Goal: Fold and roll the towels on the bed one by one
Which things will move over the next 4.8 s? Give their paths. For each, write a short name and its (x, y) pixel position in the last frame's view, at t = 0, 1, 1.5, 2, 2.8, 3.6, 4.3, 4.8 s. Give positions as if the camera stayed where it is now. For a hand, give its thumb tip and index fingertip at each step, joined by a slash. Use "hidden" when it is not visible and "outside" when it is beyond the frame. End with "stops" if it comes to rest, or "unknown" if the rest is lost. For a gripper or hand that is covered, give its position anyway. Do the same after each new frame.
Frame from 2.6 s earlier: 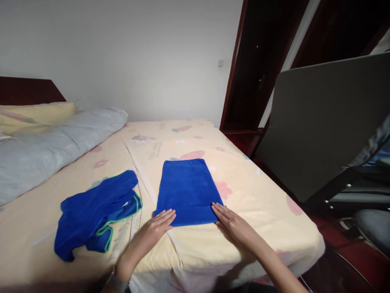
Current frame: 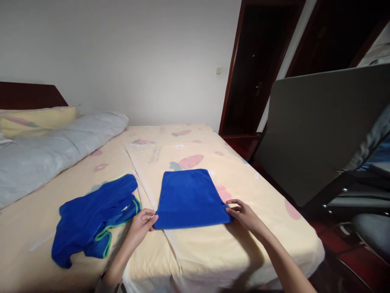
plain blue towel: (190, 199) (189, 192) (189, 191) (189, 190) (191, 208) stops
left hand: (159, 215)/(155, 215) (159, 206)/(161, 202) (164, 200)/(161, 201) (164, 197)/(160, 199) unknown
right hand: (226, 208)/(226, 204) (223, 200)/(219, 197) (217, 194)/(217, 195) (218, 194)/(218, 193) (228, 211)/(227, 208) (203, 233)/(193, 219) (222, 232)/(212, 217) (231, 234)/(216, 218)

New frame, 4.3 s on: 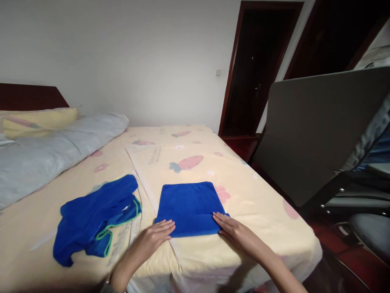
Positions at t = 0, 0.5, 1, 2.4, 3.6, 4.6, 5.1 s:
plain blue towel: (191, 209) (190, 210) (189, 197) (192, 216) (190, 206) (188, 204) (195, 221)
left hand: (170, 238)/(179, 227) (150, 237)/(163, 229) (158, 202)/(158, 208) (161, 223)/(162, 219) (157, 206)/(160, 201) (162, 206)/(158, 200) (160, 225)/(162, 213)
right hand: (221, 231)/(211, 217) (230, 233)/(215, 217) (224, 195)/(221, 195) (224, 215)/(220, 206) (225, 198)/(220, 194) (219, 194)/(215, 191) (230, 208)/(225, 209)

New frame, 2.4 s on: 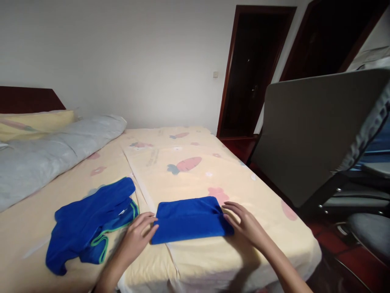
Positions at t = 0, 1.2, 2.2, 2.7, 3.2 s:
plain blue towel: (190, 220) (187, 209) (186, 207) (192, 224) (196, 221)
left hand: (158, 227)/(159, 223) (154, 209)/(158, 204) (159, 210)/(156, 204) (157, 229)/(160, 216) unknown
right hand: (222, 218)/(219, 208) (223, 201)/(218, 196) (216, 197)/(213, 194) (227, 210)/(223, 211) (232, 212)/(226, 200)

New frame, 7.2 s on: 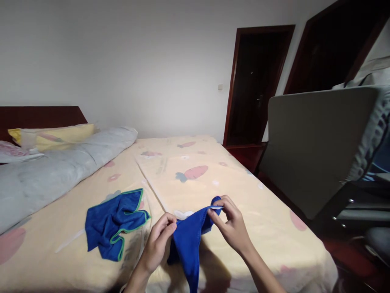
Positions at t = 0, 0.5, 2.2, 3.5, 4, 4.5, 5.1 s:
plain blue towel: (191, 238) (201, 239) hidden hidden (192, 88) (194, 196) (191, 203)
left hand: (176, 221)/(176, 229) (187, 231)/(185, 240) outside/(193, 263) (98, 184)/(102, 181) (109, 40)/(138, 32) (168, 227)/(169, 229) (162, 229)/(162, 235)
right hand: (210, 209)/(212, 212) (212, 217)/(219, 213) outside unknown

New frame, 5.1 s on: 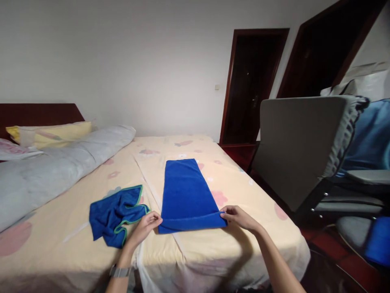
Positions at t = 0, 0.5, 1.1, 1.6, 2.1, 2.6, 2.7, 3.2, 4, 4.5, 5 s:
plain blue towel: (188, 197) (188, 201) (190, 206) (189, 206) (189, 205) (188, 204) (188, 202) stops
left hand: (163, 220)/(163, 226) (166, 223)/(163, 228) (163, 232)/(161, 237) (161, 236)/(165, 235) (167, 244)/(168, 240) (158, 243)/(166, 242) (161, 236)/(165, 235) (163, 226)/(160, 217) (161, 226)/(164, 224) (175, 233)/(180, 230) (175, 237)/(180, 234)
right hand: (222, 217)/(223, 221) (221, 217)/(226, 224) (223, 228)/(227, 232) (224, 231)/(226, 232) (225, 241)/(218, 234) (228, 237)/(219, 236) (226, 230)/(221, 232) (220, 220)/(219, 211) (223, 225)/(221, 222) (215, 223)/(211, 222) (205, 233)/(202, 235)

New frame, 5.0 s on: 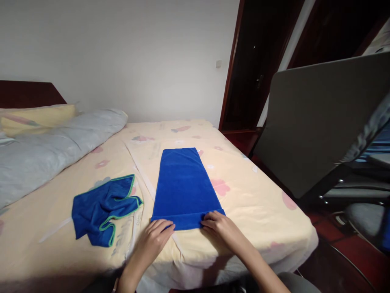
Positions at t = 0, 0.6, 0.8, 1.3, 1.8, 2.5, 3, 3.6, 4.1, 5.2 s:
plain blue towel: (185, 190) (184, 190) (185, 190) (184, 190) (184, 189) (184, 182) (184, 189) (184, 189) (184, 188) (183, 179)
left hand: (169, 231)/(176, 227) (161, 231)/(165, 227) (172, 233)/(180, 221) (160, 235)/(166, 222) (154, 227)/(160, 224) (156, 205)/(156, 201) (153, 217)/(154, 217) (165, 224)/(169, 218) (174, 227)/(184, 216) (155, 201)/(153, 194)
right hand: (204, 226)/(201, 227) (220, 222)/(218, 225) (206, 224)/(199, 213) (217, 228)/(209, 214) (221, 220)/(212, 218) (217, 199)/(215, 195) (222, 211)/(220, 212) (219, 206)/(215, 204) (206, 221)/(197, 213) (215, 192)/(214, 188)

